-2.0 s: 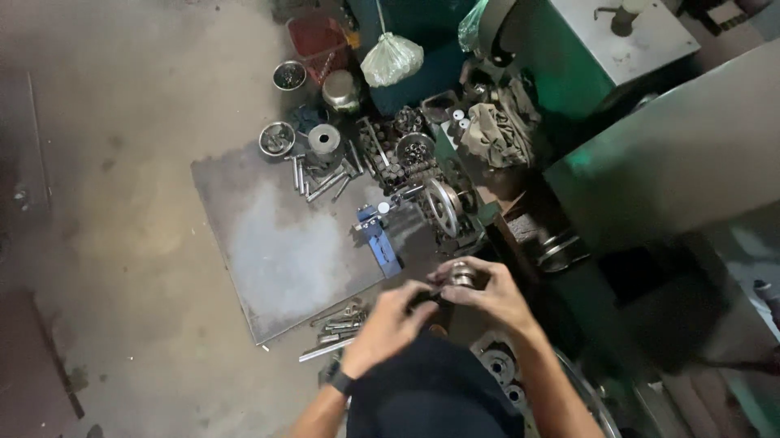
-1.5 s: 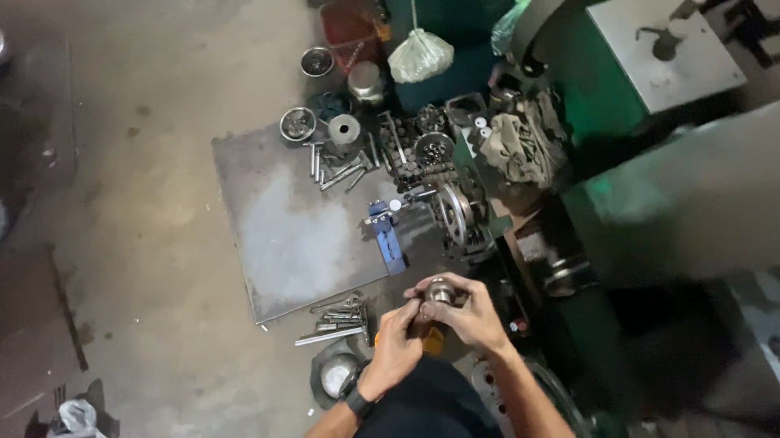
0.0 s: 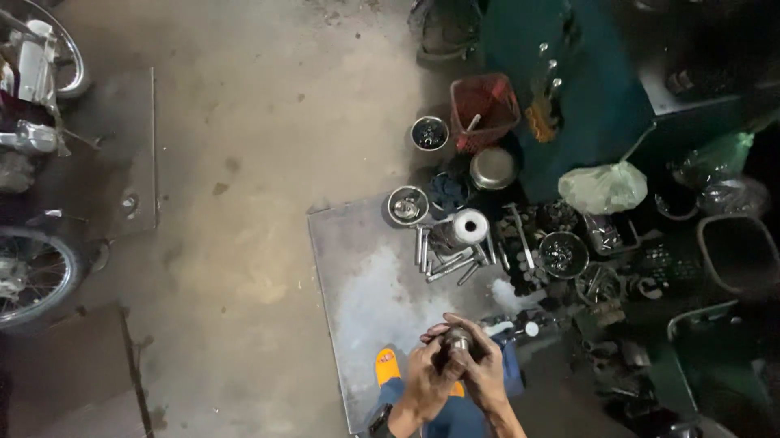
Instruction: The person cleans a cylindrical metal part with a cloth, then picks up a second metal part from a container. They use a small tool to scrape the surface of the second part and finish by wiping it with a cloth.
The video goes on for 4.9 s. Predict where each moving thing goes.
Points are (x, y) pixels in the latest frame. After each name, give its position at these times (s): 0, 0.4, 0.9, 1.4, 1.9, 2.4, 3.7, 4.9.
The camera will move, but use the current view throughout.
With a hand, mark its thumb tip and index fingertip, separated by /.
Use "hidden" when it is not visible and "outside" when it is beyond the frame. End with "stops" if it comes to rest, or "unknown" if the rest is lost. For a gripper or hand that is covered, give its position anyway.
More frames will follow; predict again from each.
steel cylindrical pin: (457, 341) (436, 269) (419, 224) (419, 186) stops
connecting rod with bearing: (448, 360) (432, 294) (416, 248) (392, 232) (398, 239) (390, 251) (377, 253) (394, 239)
left hand: (460, 352)/(458, 339) (436, 289)/(438, 288) (417, 246)/(420, 253) (408, 241)/(407, 237) (411, 247)/(411, 243) (396, 253)/(396, 252) (382, 256)/(379, 255) (397, 240)/(398, 241)
right hand: (449, 349)/(444, 318) (437, 284)/(433, 265) (432, 247)/(423, 237) (435, 194)/(435, 187) (438, 191)/(439, 182) (491, 225)/(490, 222) (532, 279)/(541, 283) (416, 239)/(416, 240)

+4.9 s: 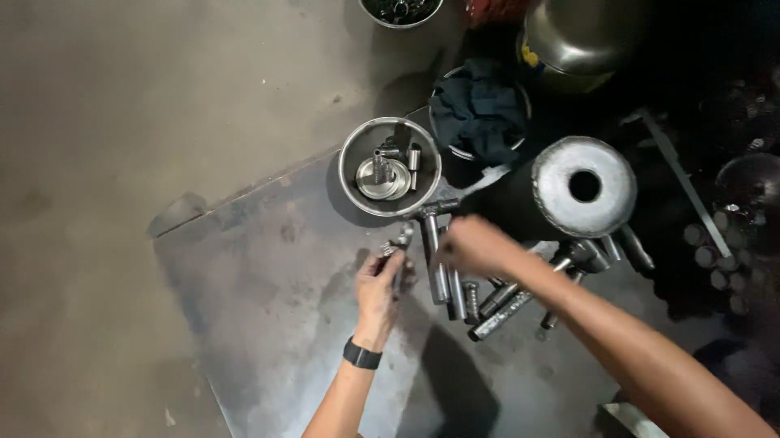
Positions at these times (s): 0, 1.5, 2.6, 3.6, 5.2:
left hand: (398, 256)/(400, 255) (428, 257)/(430, 222) unknown
right hand: (442, 252)/(442, 251) (497, 272)/(500, 233) unknown

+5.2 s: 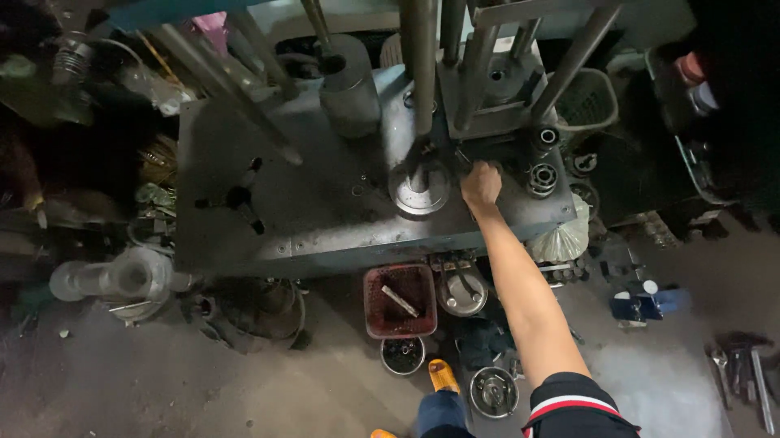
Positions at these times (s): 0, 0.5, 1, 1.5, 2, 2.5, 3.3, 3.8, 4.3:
thin metal scraping tool: (463, 158) (457, 160) (392, 291) outside outside outside outside outside outside
right hand: (467, 171)/(474, 171) (459, 177)/(469, 178) (427, 253)/(424, 258) outside outside outside outside outside outside

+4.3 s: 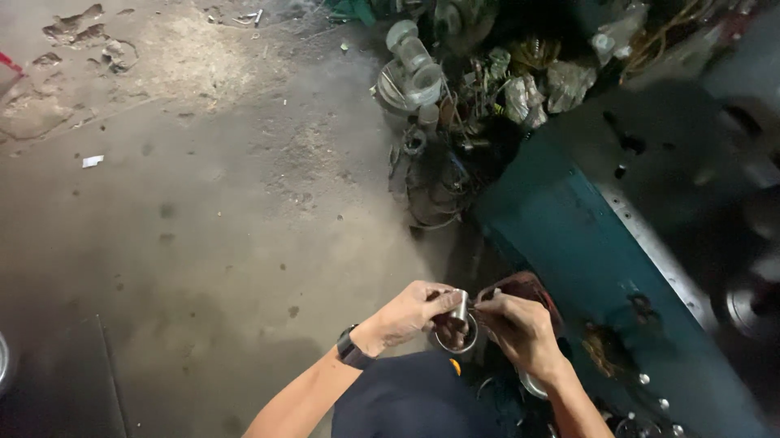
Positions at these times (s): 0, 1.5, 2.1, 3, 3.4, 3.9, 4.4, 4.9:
steel cylindrical pin with oil hole: (459, 304) (399, 275) (425, 275) (438, 274) (444, 292) (363, 205) (317, 174) (333, 187)
thin metal scraping tool: (470, 308) (423, 288) (438, 283) (456, 277) (461, 270) (470, 261) (429, 244) (406, 230)
left hand: (458, 299)/(462, 316) (397, 288)/(391, 262) (402, 295)/(423, 268) (445, 288)/(446, 272) (451, 306)/(454, 280) (347, 229)/(370, 180) (314, 203)/(279, 170) (325, 212)/(291, 179)
right hand: (481, 321)/(481, 308) (435, 296)/(439, 289) (441, 300)/(437, 282) (459, 286)/(456, 281) (466, 290)/(464, 291) (488, 267)/(485, 259) (450, 252)/(449, 238) (437, 230)/(459, 224)

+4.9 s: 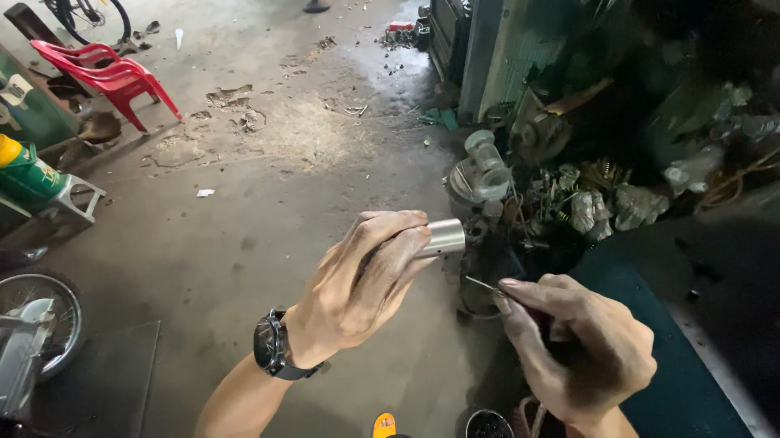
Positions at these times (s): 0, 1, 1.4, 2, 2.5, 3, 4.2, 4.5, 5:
steel cylindrical pin with oil hole: (440, 238) (458, 251) (469, 269) (469, 311) (474, 327) (479, 349) (506, 373) (508, 386) (489, 380)
thin metal scraping tool: (483, 285) (466, 271) (475, 291) (486, 312) (488, 323) hidden hidden hidden hidden
left hand: (425, 257)/(420, 225) (438, 271)/(438, 243) (442, 289)/(455, 264) (459, 322)/(486, 297) (468, 335)/(480, 300) (470, 354)/(487, 326) (501, 384)/(496, 333) (500, 392)/(500, 343) (489, 387)/(494, 363)
right hand: (508, 290)/(528, 288) (467, 290)/(480, 268) (488, 303)/(493, 282) (499, 326)/(498, 310) (499, 330)/(497, 325) (497, 350)/(495, 353) (513, 389)/(513, 387) (518, 395)/(514, 396) (516, 398)/(511, 386)

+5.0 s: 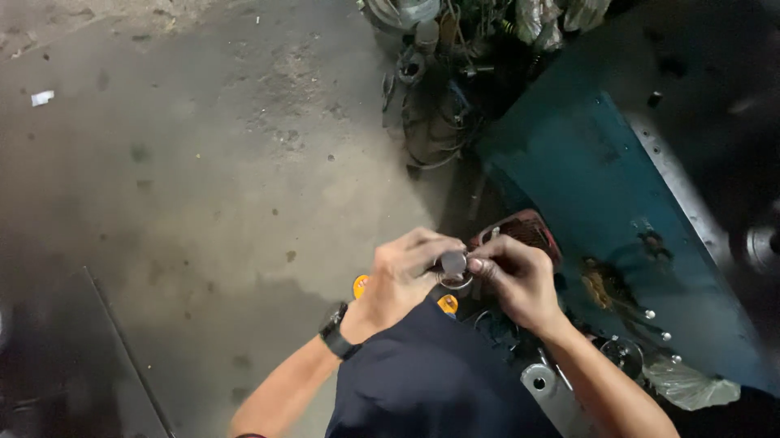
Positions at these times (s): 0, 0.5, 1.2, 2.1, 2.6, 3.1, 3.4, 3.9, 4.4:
steel cylindrical pin with oil hole: (452, 264) (451, 259) (443, 240) (425, 232) (419, 237) (421, 253) (409, 246) (382, 223) (328, 187)
thin metal scraping tool: hidden hidden hidden (438, 231) hidden hidden hidden hidden (466, 233)
left hand: (454, 271)/(456, 245) (451, 275)/(454, 253) (417, 230)/(431, 200) (416, 236)/(419, 208) (409, 232)/(415, 223) (417, 275)/(430, 235) (419, 249)/(420, 255) (387, 223)/(401, 231) (341, 200)/(303, 171)
right hand: (482, 268)/(475, 258) (467, 268)/(470, 259) (461, 244)/(459, 243) (447, 238)/(444, 236) (440, 245)/(437, 244) (442, 246)/(439, 251) (434, 260)/(432, 256) (444, 246)/(442, 248) (481, 240)/(479, 246)

